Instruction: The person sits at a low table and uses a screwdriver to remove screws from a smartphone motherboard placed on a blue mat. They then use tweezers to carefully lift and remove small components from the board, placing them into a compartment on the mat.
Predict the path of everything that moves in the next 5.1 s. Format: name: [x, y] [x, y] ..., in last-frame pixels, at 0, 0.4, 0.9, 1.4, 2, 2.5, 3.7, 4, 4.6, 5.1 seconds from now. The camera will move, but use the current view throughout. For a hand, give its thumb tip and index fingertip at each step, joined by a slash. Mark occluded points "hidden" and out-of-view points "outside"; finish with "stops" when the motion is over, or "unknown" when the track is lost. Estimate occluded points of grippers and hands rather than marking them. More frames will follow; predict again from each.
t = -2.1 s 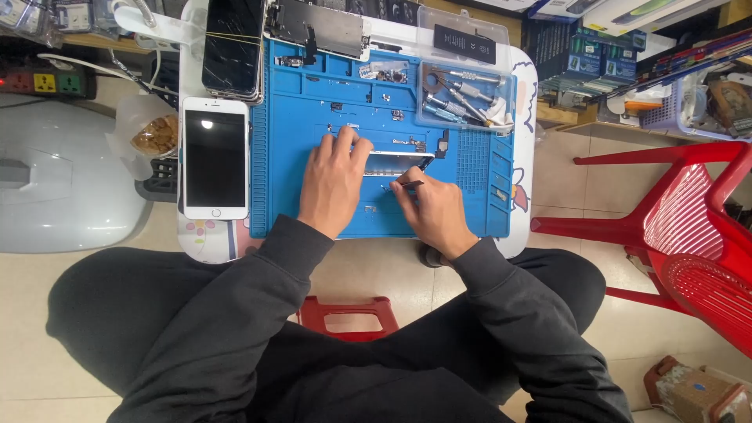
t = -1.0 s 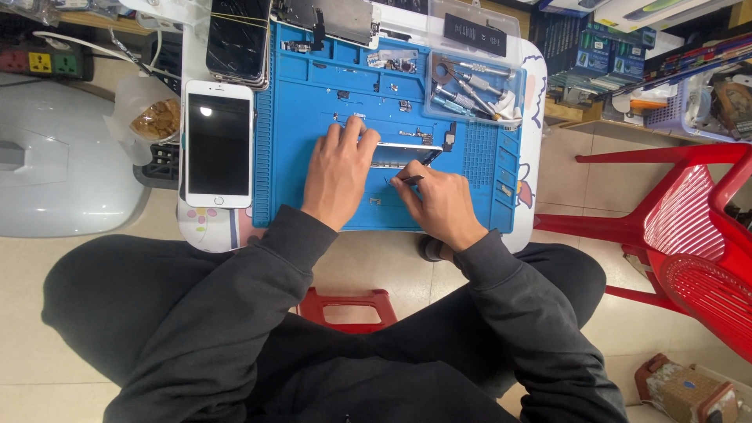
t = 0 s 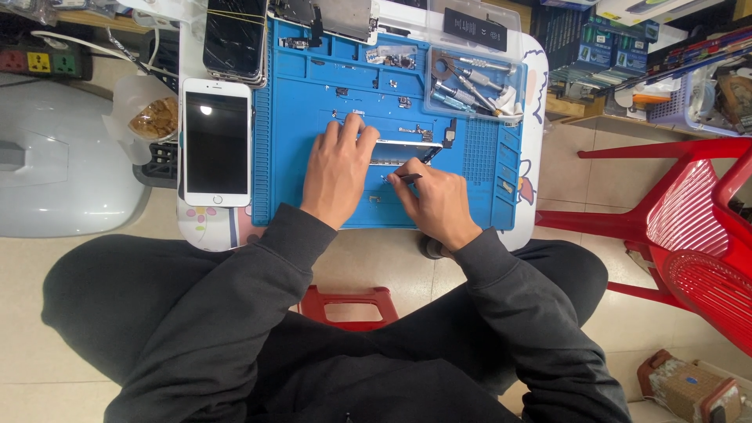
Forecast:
opened smartphone chassis: [383, 153] [383, 153] [395, 152] [399, 155] [396, 159] [393, 159] [375, 160] [380, 162] [385, 156] [389, 156]
metal tweezers: [403, 177] [401, 179] [410, 185] [432, 179] [439, 178] [463, 134] [353, 60] [367, 57] [534, 118] [506, 121]
right hand: [395, 175]/[399, 179] [397, 177]/[399, 182] [404, 182]/[411, 188] [422, 178]/[427, 183] [427, 177]/[426, 181] [441, 130]/[436, 139] [355, 59]/[357, 62] [361, 57]/[366, 56] [523, 123]/[525, 100] [493, 129]/[494, 122]

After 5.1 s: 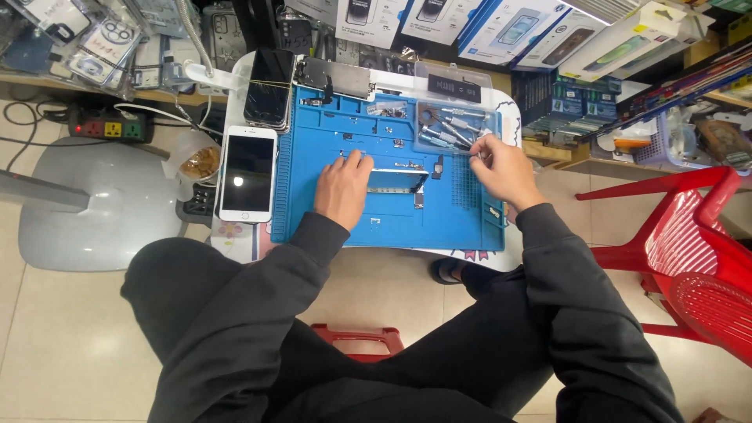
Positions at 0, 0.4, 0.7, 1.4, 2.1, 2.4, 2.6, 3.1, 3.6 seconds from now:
metal tweezers: [483, 154] [467, 178] [469, 182] stops
left hand: [361, 179]/[364, 174] [362, 189]/[363, 186] [372, 182]/[373, 169] [368, 164]/[373, 164] [362, 165]/[365, 171] [376, 150]/[379, 152] [444, 182]/[452, 138] [454, 327]/[522, 277] [371, 284]/[446, 278]
right hand: [473, 161]/[473, 155] [462, 174]/[465, 168] [466, 187]/[468, 180] [548, 122]/[544, 129] [610, 170]/[587, 177] [604, 160]/[594, 162] [548, 109]/[540, 85] [381, 395]/[329, 380] [398, 254]/[372, 233]

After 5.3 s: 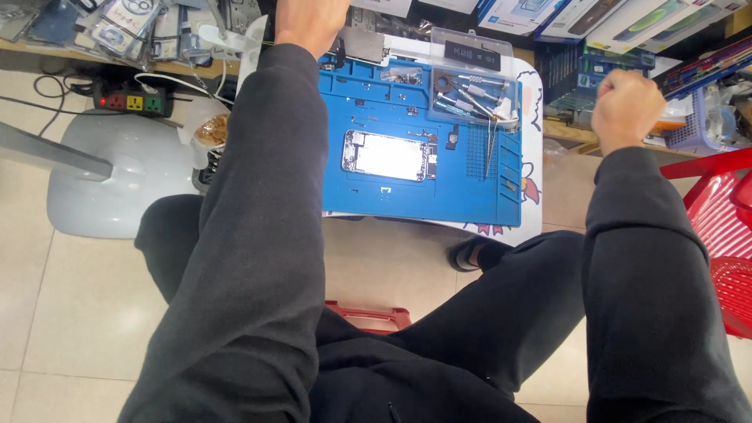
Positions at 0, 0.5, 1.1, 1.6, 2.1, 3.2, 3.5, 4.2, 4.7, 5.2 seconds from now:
opened smartphone chassis: [389, 156] [389, 156] [389, 156] [389, 156] [389, 156] [388, 155] [387, 155] [379, 160] [374, 144] [375, 139]
gray precision screwdriver: hidden hidden hidden hidden hidden [504, 71] [496, 76] [392, 134] [395, 129] [392, 127]
right hand: [615, 97]/[600, 101] [618, 134]/[621, 142] [605, 132]/[604, 142] [621, 157]/[625, 159] [591, 137]/[589, 132] [502, 75]/[504, 68] [512, 63]/[501, 65] [391, 126]/[392, 135] [391, 122]/[390, 131] [387, 124]/[388, 128]

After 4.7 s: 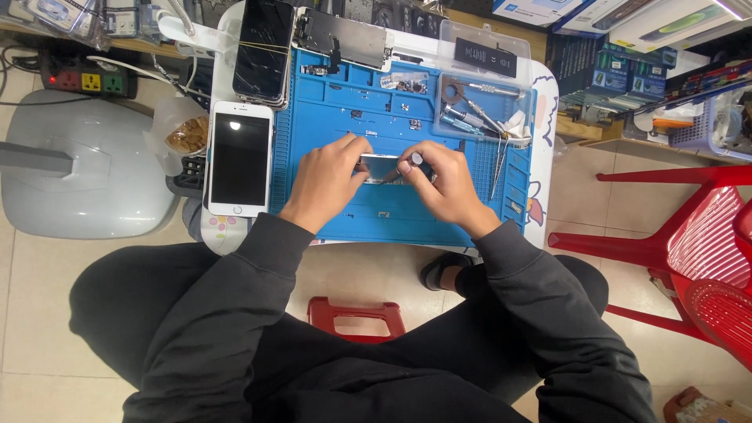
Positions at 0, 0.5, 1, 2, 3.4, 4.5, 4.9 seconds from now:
gray precision screwdriver: [404, 168] [400, 163] [398, 163] [394, 162] [376, 147] stops
left hand: [361, 177]/[367, 156] [362, 170]/[368, 152] [362, 171]/[367, 153] [362, 171]/[367, 155] [361, 161]/[364, 148] stops
right hand: [400, 161]/[398, 168] [394, 160]/[395, 163] [392, 160]/[393, 162] [388, 157]/[392, 161] [381, 148]/[375, 138] [388, 152]/[377, 138] [388, 154]/[376, 139]

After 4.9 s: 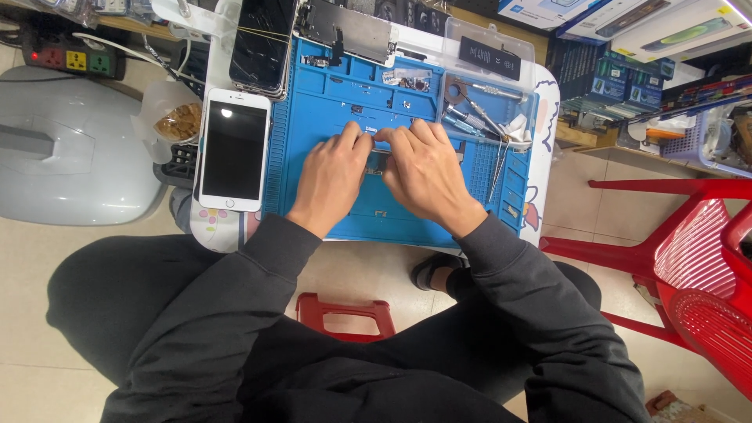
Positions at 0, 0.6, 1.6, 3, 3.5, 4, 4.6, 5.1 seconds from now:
metal tweezers: [497, 172] [497, 172] [497, 172] [497, 172] [494, 185] [468, 124] [393, 94] [392, 95]
gray precision screwdriver: [381, 147] [382, 148] [390, 152] [492, 118] [486, 117] stops
left hand: [360, 155]/[365, 147] [359, 157]/[366, 146] [358, 156]/[365, 151] [356, 156]/[364, 151] [359, 167]/[363, 158] [364, 168]/[365, 159] stops
right hand: [390, 151]/[379, 135] [396, 153]/[383, 140] [404, 153]/[392, 148] [510, 113]/[506, 109] [495, 172]/[494, 164] [463, 134]/[466, 119] [405, 98]/[401, 91] [405, 98]/[400, 93]

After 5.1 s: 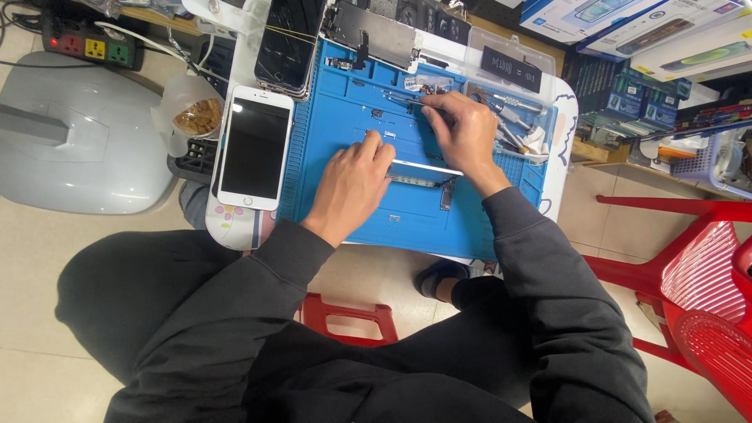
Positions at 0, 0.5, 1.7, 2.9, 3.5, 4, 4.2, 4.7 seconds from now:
metal tweezers: [417, 102] [416, 100] [519, 179] [421, 186] [420, 191] stops
left hand: [384, 178]/[383, 165] [386, 178]/[384, 168] [383, 176]/[383, 168] [383, 162]/[384, 166] stops
right hand: [428, 106]/[423, 100] [426, 103]/[421, 96] [493, 175]/[489, 166] [413, 185]/[409, 182] [412, 191]/[408, 185] stops

